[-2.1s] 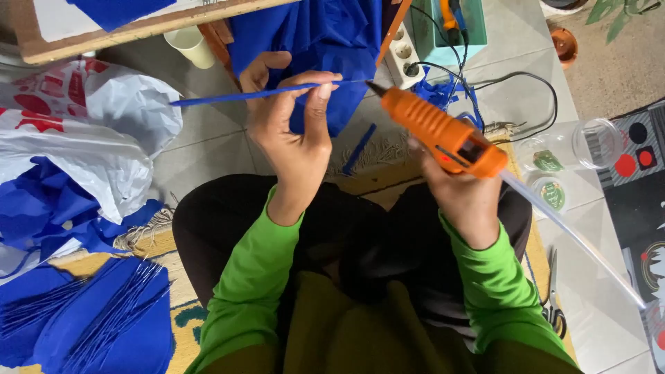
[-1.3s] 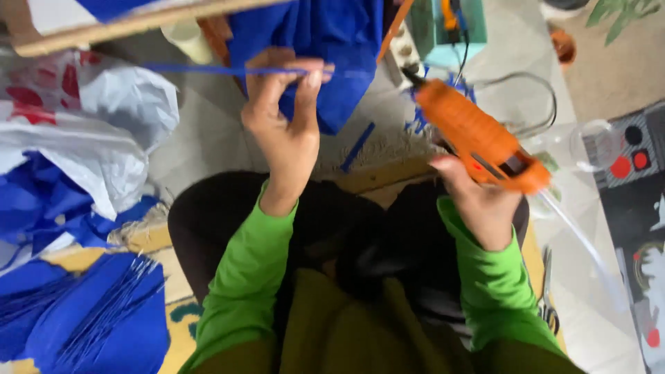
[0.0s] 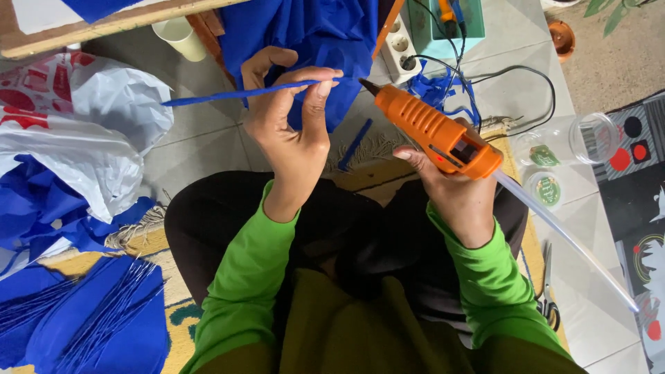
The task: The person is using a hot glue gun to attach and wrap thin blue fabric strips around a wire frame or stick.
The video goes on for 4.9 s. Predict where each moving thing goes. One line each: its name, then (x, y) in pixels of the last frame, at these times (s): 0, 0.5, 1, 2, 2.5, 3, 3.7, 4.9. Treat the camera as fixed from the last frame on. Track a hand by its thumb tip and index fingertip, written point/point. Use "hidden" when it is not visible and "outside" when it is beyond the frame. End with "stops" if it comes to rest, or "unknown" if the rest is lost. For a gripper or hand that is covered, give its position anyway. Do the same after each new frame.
orange hot glue gun: (436, 131) (435, 132) (442, 129) (436, 132) (485, 58) (453, 60) (460, 71) (450, 71)
thin wire wrapped with blue fabric strip: (296, 85) (305, 87) (299, 87) (305, 91) (368, 127) (435, 163) (432, 167) (434, 160)
left hand: (322, 78)/(336, 77) (331, 81)/(344, 80) (322, 79)/(336, 77) (328, 82)/(341, 83) (367, 121)/(365, 124) (442, 170)/(448, 167) (430, 169)/(434, 163) (437, 161)/(437, 160)
right hand: (400, 153)/(429, 142) (399, 155)/(427, 138) (409, 155)/(438, 135) (402, 155)/(427, 138) (494, 52)/(516, 54) (495, 54)/(488, 48) (490, 76)/(492, 70) (483, 73)/(488, 72)

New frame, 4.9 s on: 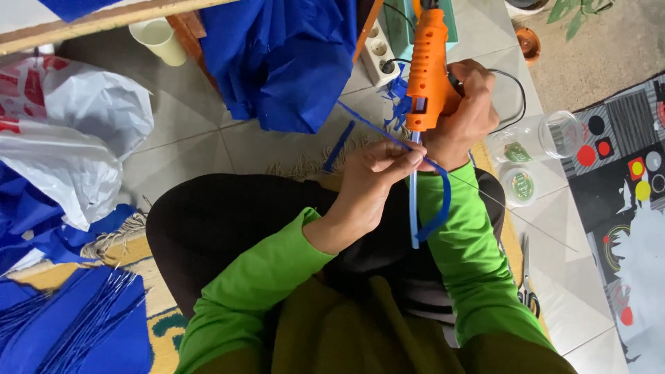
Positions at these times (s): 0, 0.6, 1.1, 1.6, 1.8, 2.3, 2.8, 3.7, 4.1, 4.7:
orange hot glue gun: (428, 69) (423, 66) (550, 43) (425, 128) (426, 127) (422, 127) stops
thin wire wrapped with blue fabric strip: (418, 154) (415, 151) (309, 97) (265, 78) (265, 83) (279, 91) (279, 94) (279, 100) stops
left hand: (420, 154)/(420, 154) (410, 153)/(412, 149) (339, 108)/(339, 114) (280, 74)/(289, 71) (288, 79)/(296, 73) (300, 86)/(308, 78) (300, 86)/(312, 80) (299, 86)/(313, 86) stops
right hand: (459, 70)/(463, 68) (449, 80)/(455, 73) (512, 52)/(558, 53) (397, 148)/(421, 129) (385, 144)/(412, 136) (384, 141)/(412, 134) (387, 139)/(420, 129) (388, 131)/(418, 143) (392, 127)/(420, 148) (403, 127)/(430, 151)

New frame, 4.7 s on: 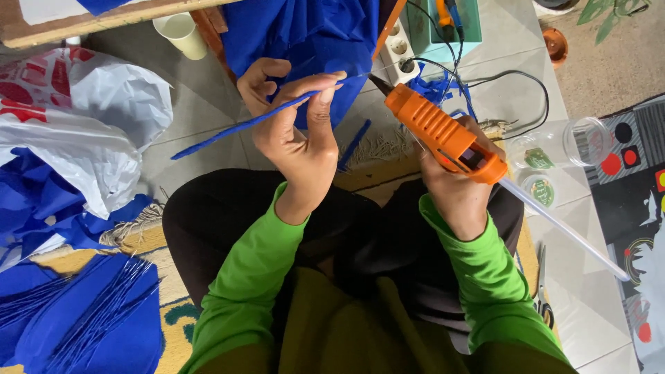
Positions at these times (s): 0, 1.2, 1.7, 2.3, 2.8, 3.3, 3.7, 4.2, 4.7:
orange hot glue gun: (444, 133) hidden hidden (509, 47) (509, 47) (509, 47) (509, 47) (509, 47) hidden
thin wire wrapped with blue fabric strip: (303, 98) (187, 25) (203, 25) (326, 90) (368, 133) (373, 135) (373, 134) (378, 126) (395, 120)
left hand: (324, 84)/(336, 84) (175, 33)/(174, 32) (186, 29)/(183, 19) (322, 83)/(325, 76) (376, 135)/(377, 131) (380, 139)/(379, 146) (380, 139)/(377, 145) (382, 130)/(376, 136) (400, 123)/(392, 128)

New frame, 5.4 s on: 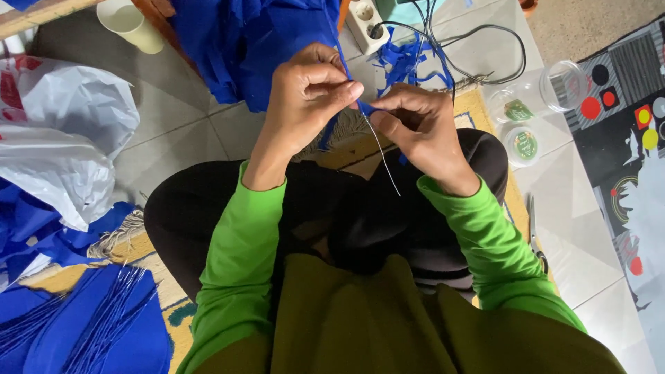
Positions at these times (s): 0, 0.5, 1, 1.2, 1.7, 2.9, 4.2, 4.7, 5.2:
thin wire wrapped with blue fabric strip: (352, 87) (362, 82) (363, 91) (364, 92) (375, 86) (375, 86) (385, 84) (376, 92) (381, 89)
left hand: (362, 88)/(353, 95) (367, 80)/(352, 99) (369, 93)/(362, 102) (371, 90)/(359, 101) (376, 89)/(363, 98) (379, 89)/(371, 96) (389, 87)/(378, 95) (385, 99)/(378, 112) (386, 93)/(378, 101)
right hand: (371, 110)/(363, 110) (370, 105)/(368, 107) (381, 111)/(373, 113) (380, 112)/(369, 109) (378, 107)/(377, 110) (379, 108)/(382, 107) (388, 106)/(386, 111) (399, 112)/(399, 130) (389, 118)/(388, 114)

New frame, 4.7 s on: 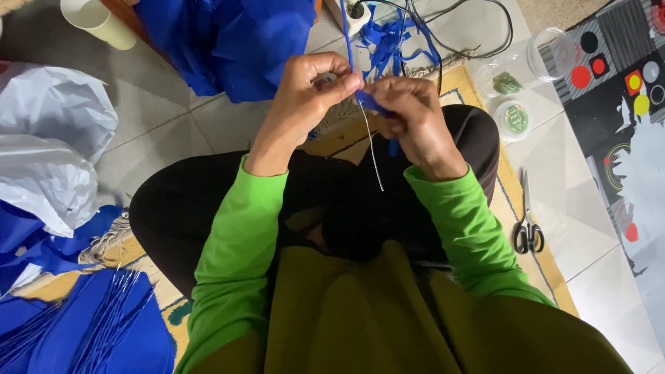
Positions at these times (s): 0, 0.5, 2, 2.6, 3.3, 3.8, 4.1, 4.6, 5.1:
thin wire wrapped with blue fabric strip: (353, 73) (359, 69) (373, 74) (367, 77) (369, 77) (372, 78) (380, 75) (381, 84) (372, 87)
left hand: (364, 79)/(357, 94) (364, 73)/(357, 82) (382, 83)/(384, 90) (375, 81)/(362, 97) (377, 85)/(375, 87) (381, 83)/(362, 92) (377, 81)/(363, 92) (387, 100)/(388, 100) (380, 99)/(376, 108)
right hand: (379, 91)/(381, 111) (370, 99)/(368, 95) (370, 92)/(374, 109) (387, 101)/(376, 101) (375, 97)/(368, 103) (383, 105)/(376, 101) (382, 104)/(378, 102) (382, 112)/(381, 117) (387, 113)/(382, 116)

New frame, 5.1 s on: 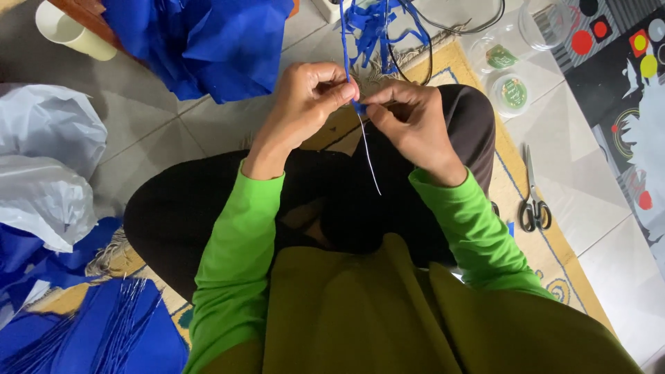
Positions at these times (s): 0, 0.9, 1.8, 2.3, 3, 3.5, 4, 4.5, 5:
thin wire wrapped with blue fabric strip: (348, 77) (358, 68) (360, 67) (352, 70) (363, 62) (347, 65) (352, 69) (357, 62) (355, 69)
left hand: (358, 88)/(355, 99) (369, 81)/(373, 81) (355, 73)/(365, 75) (358, 83)/(358, 83) (364, 77)/(374, 71) (360, 77)/(347, 88) (368, 83)/(366, 86) (362, 71)/(352, 80) (365, 83)/(364, 87)
right hand: (366, 103)/(361, 106) (366, 91)/(362, 98) (357, 103)/(363, 109) (360, 105)/(359, 107) (358, 87)/(357, 94) (361, 94)/(357, 95) (375, 91)/(370, 101) (366, 93)/(365, 89) (363, 90)/(359, 104)

